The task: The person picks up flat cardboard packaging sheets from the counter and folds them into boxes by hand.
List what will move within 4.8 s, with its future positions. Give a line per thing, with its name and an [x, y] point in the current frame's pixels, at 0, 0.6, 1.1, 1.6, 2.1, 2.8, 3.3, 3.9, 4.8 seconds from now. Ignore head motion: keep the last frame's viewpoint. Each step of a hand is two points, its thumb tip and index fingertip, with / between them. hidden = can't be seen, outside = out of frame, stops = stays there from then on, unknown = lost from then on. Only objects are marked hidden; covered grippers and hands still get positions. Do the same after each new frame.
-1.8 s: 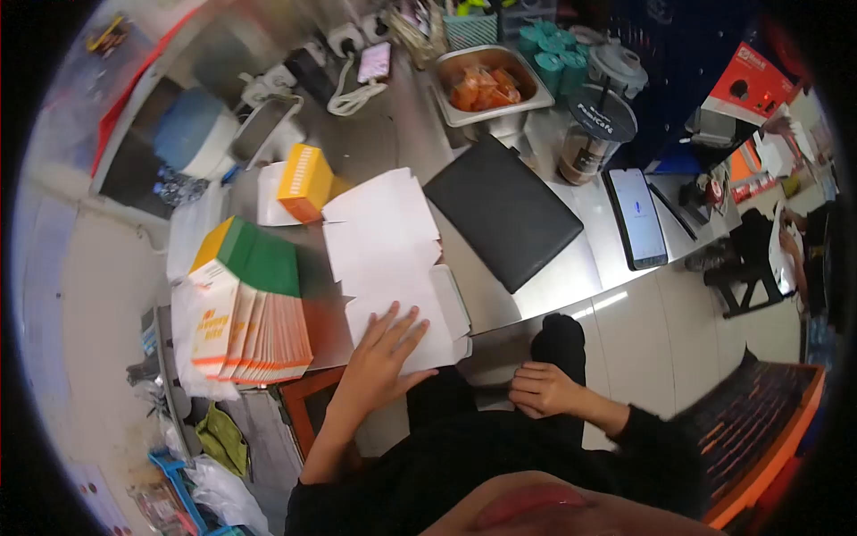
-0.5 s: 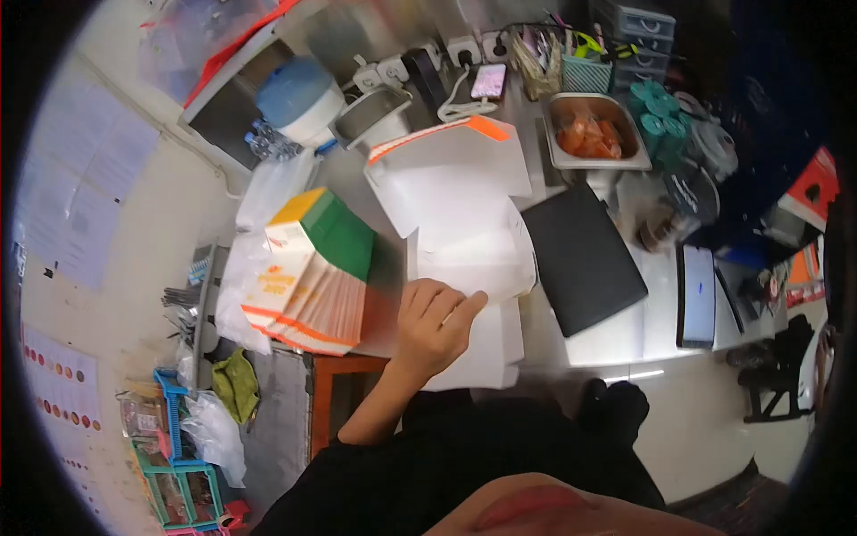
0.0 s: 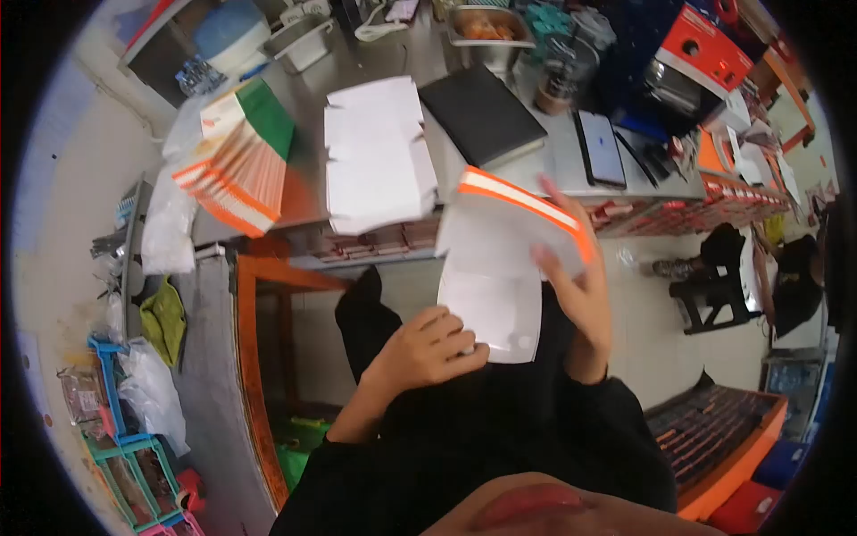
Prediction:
yellow, green and orange cardboard clamshell box: [502, 265] [462, 403] [442, 391] [458, 374] [443, 388] [456, 364] [464, 387] [468, 379] [415, 296]
left hand: [463, 350]/[483, 346] [462, 406]/[458, 394] [456, 385]/[443, 372] [473, 376]/[464, 358] [457, 380]/[452, 371] [480, 370]/[469, 355] [459, 348]/[457, 339] [436, 347]/[443, 334] [339, 230]/[347, 239]
right hand: [538, 260]/[546, 195] [501, 410]/[527, 396] [480, 386]/[541, 346] [487, 379]/[554, 324] [477, 398]/[570, 344] [475, 370]/[548, 342] [474, 360]/[475, 347] [485, 354]/[487, 347] [436, 273]/[435, 261]

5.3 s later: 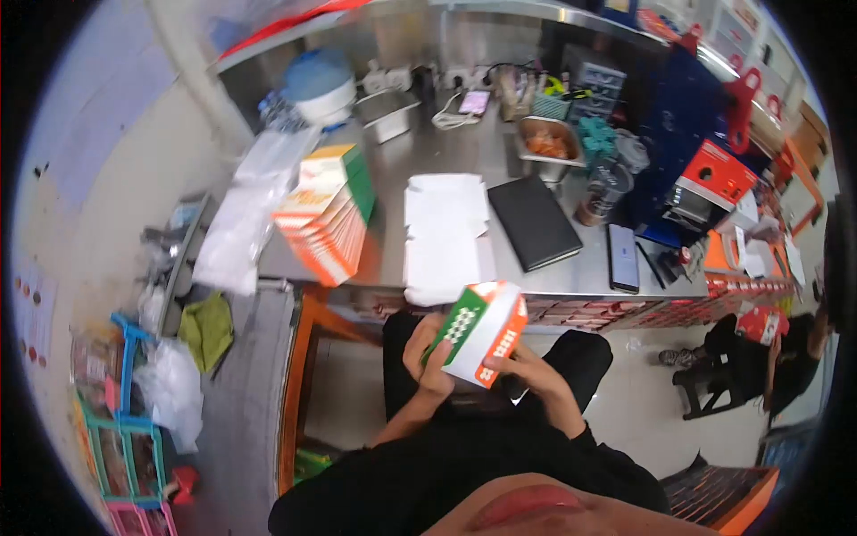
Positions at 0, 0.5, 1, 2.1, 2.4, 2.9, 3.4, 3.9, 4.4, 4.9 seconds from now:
yellow, green and orange cardboard clamshell box: [477, 332] [329, 143] [328, 188] [340, 186] stops
foldable printed cardboard box sheet with white inside: [446, 234] [446, 234] [446, 234] [446, 234] [448, 237] [449, 236] [419, 179] [503, 305] [572, 333] [615, 397]
left hand: [442, 341]/[448, 335] [326, 322]/[309, 306] [247, 259]/[253, 252] [457, 315]/[470, 270] [452, 284]/[462, 265] [448, 286]/[458, 272] [429, 255]/[430, 260] [494, 320]/[507, 301] [575, 377]/[578, 361] [602, 405]/[605, 401]
right hand: [484, 360]/[479, 336] [329, 158]/[324, 139] [340, 212]/[307, 195] [519, 353]/[497, 348] [551, 369]/[540, 359] [522, 348]/[508, 343] [524, 337]/[521, 317] [553, 301]/[569, 261] [631, 377]/[643, 361] [635, 416]/[642, 412]

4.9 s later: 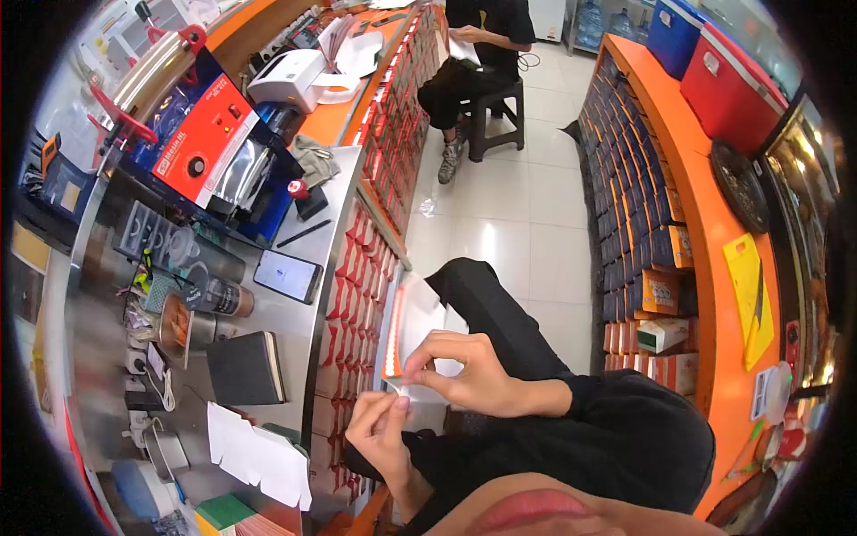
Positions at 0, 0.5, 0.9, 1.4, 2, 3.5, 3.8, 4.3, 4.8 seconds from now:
foldable printed cardboard box sheet with white inside: [422, 335] [442, 355] [442, 397] [453, 426] [472, 417] [451, 417] [449, 414] [445, 413] [438, 410]
left hand: [402, 398]/[397, 394] [419, 436]/[420, 436] [420, 469]/[423, 469] [421, 483]/[423, 483] [445, 445]/[435, 456] [415, 461]/[409, 459] [414, 461]/[414, 463] [408, 454]/[405, 455] [401, 431]/[394, 433]
right hand: [415, 378]/[410, 369] [437, 428]/[430, 421] [430, 460]/[422, 458] [443, 463]/[432, 459] [452, 448]/[438, 443] [427, 443]/[415, 439] [428, 448]/[414, 443] [422, 447]/[408, 440] [406, 423]/[396, 414]

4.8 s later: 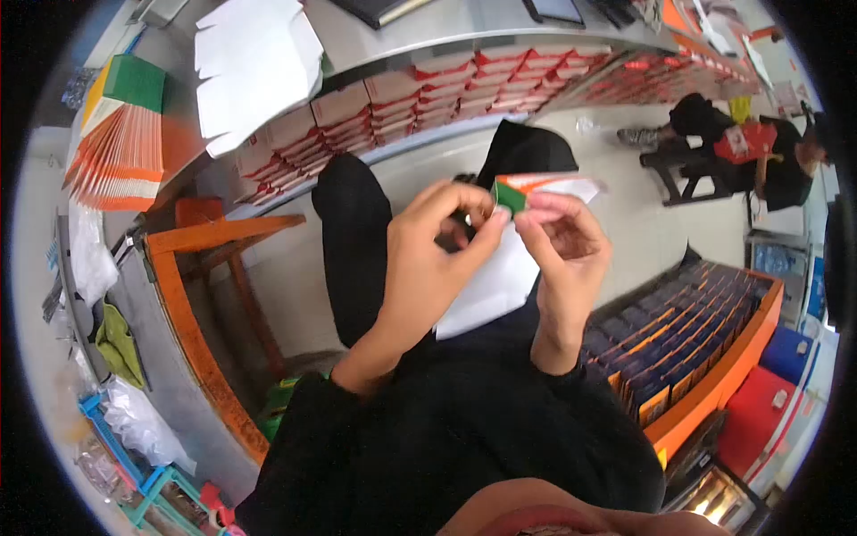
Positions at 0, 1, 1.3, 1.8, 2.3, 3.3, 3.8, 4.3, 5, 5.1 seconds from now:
foldable printed cardboard box sheet with white inside: [512, 248] [530, 261] [560, 280] [533, 264] [525, 258] [490, 198] [512, 200] [490, 222] stops
left hand: [500, 218]/[491, 209] [495, 298]/[472, 281] [517, 325]/[495, 303] [493, 271]/[483, 266] [489, 235]/[486, 229] [475, 221]/[477, 197] [501, 228]/[517, 207] [478, 226]/[482, 208] [496, 229]/[489, 212] [497, 230]/[492, 211]
right hand: [521, 220]/[529, 198] [518, 284]/[531, 267] [522, 290]/[539, 264] [490, 263]/[496, 237] [498, 229]/[557, 197] [521, 244]/[557, 198] [553, 253]/[614, 175] [549, 269]/[602, 173] [540, 267]/[597, 177] [532, 269]/[576, 169]

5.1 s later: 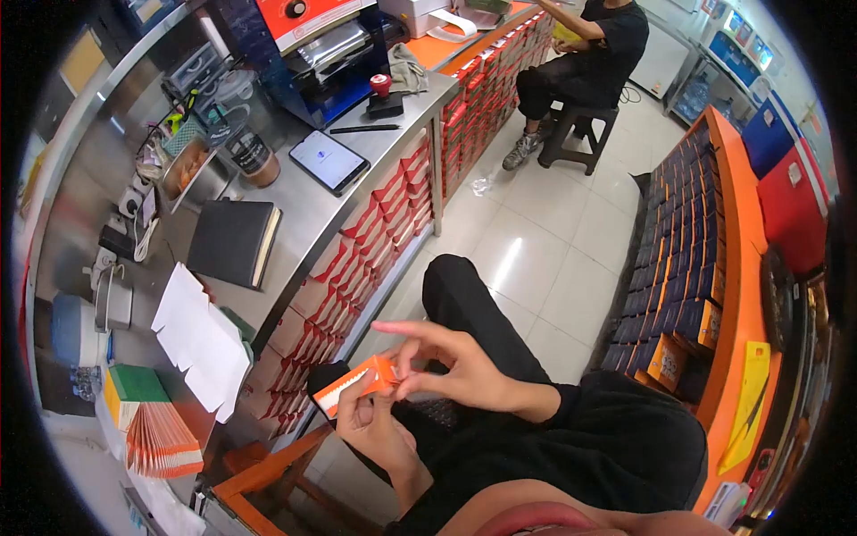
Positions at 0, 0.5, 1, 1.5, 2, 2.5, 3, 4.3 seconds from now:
foldable printed cardboard box sheet with white inside: [362, 385] [377, 366] [406, 392] [423, 404] [428, 399] [427, 400] [421, 395] [427, 347]
left hand: [381, 383]/[369, 375] [384, 376]/[354, 359] [337, 399]/[324, 379] [368, 390]/[366, 388] [384, 377]/[377, 380] [362, 388]/[379, 401] [352, 380]/[372, 393] [401, 390]/[407, 380]
right hand: [401, 397]/[379, 321] [384, 385]/[366, 295] [416, 344]/[399, 337] [430, 353]/[428, 357] [425, 361]/[435, 369] [415, 369]/[426, 380] [406, 360]/[404, 358] [452, 338]/[455, 315]

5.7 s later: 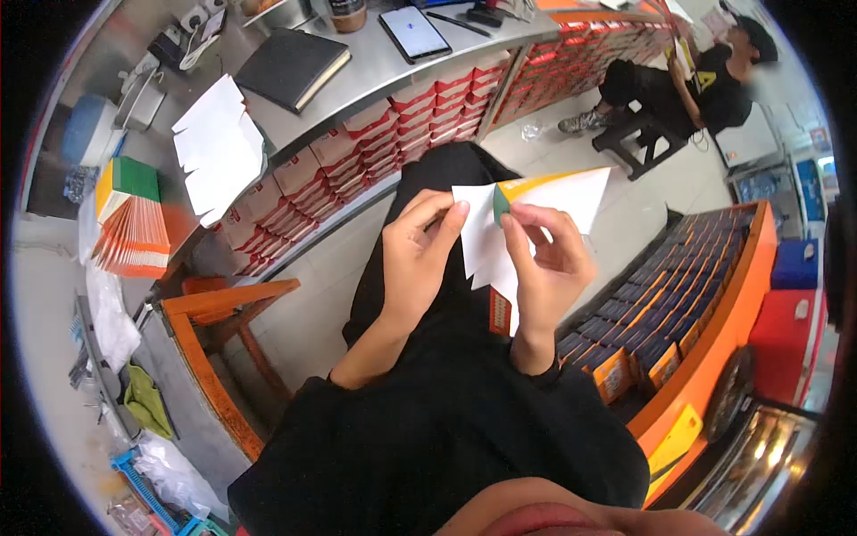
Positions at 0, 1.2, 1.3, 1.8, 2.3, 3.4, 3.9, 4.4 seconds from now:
foldable printed cardboard box sheet with white inside: [516, 228] [471, 155] [488, 159] [508, 182] [489, 147] [458, 183] [458, 183] [465, 136]
left hand: [466, 210]/[470, 206] [452, 172]/[443, 172] [453, 179]/[446, 176] [442, 176]/[441, 171] [448, 182]/[423, 135] [447, 200]/[438, 184] [449, 199]/[436, 188] [429, 179]/[409, 158]
right hand: [506, 223]/[517, 206] [462, 171]/[465, 158] [475, 181]/[474, 167] [480, 195]/[478, 176] [487, 195]/[486, 133] [474, 206]/[518, 146] [471, 206]/[509, 150] [526, 197]/[484, 188]

